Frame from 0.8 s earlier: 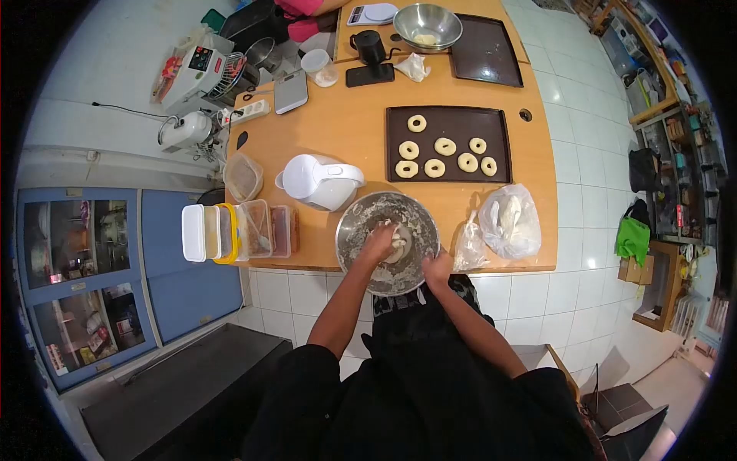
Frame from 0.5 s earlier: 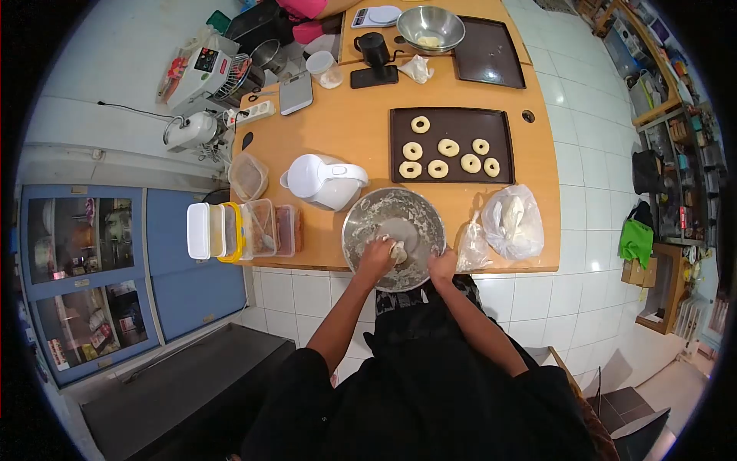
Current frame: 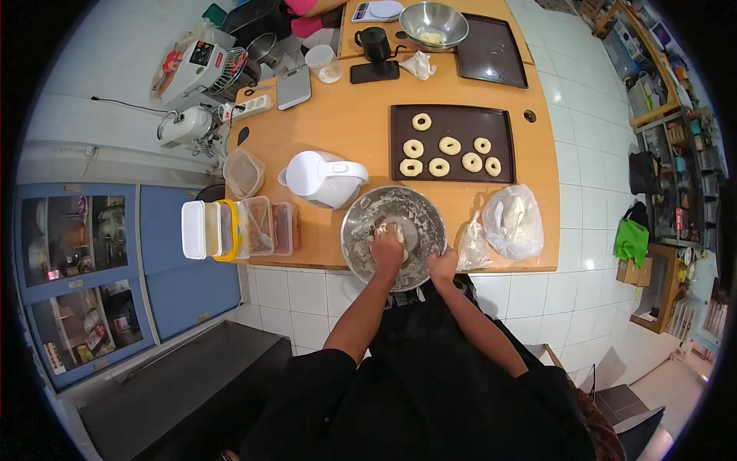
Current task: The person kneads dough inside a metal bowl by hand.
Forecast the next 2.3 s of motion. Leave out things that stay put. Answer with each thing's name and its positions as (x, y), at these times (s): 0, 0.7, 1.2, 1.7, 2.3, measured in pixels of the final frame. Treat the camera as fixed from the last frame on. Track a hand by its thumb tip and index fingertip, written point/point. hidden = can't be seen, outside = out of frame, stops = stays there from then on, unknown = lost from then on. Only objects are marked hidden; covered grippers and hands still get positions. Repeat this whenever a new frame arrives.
left hand: (401, 244)/(390, 228) (403, 226)/(392, 210) (383, 229)/(380, 218) (383, 250)/(375, 234) (400, 238)/(390, 225)

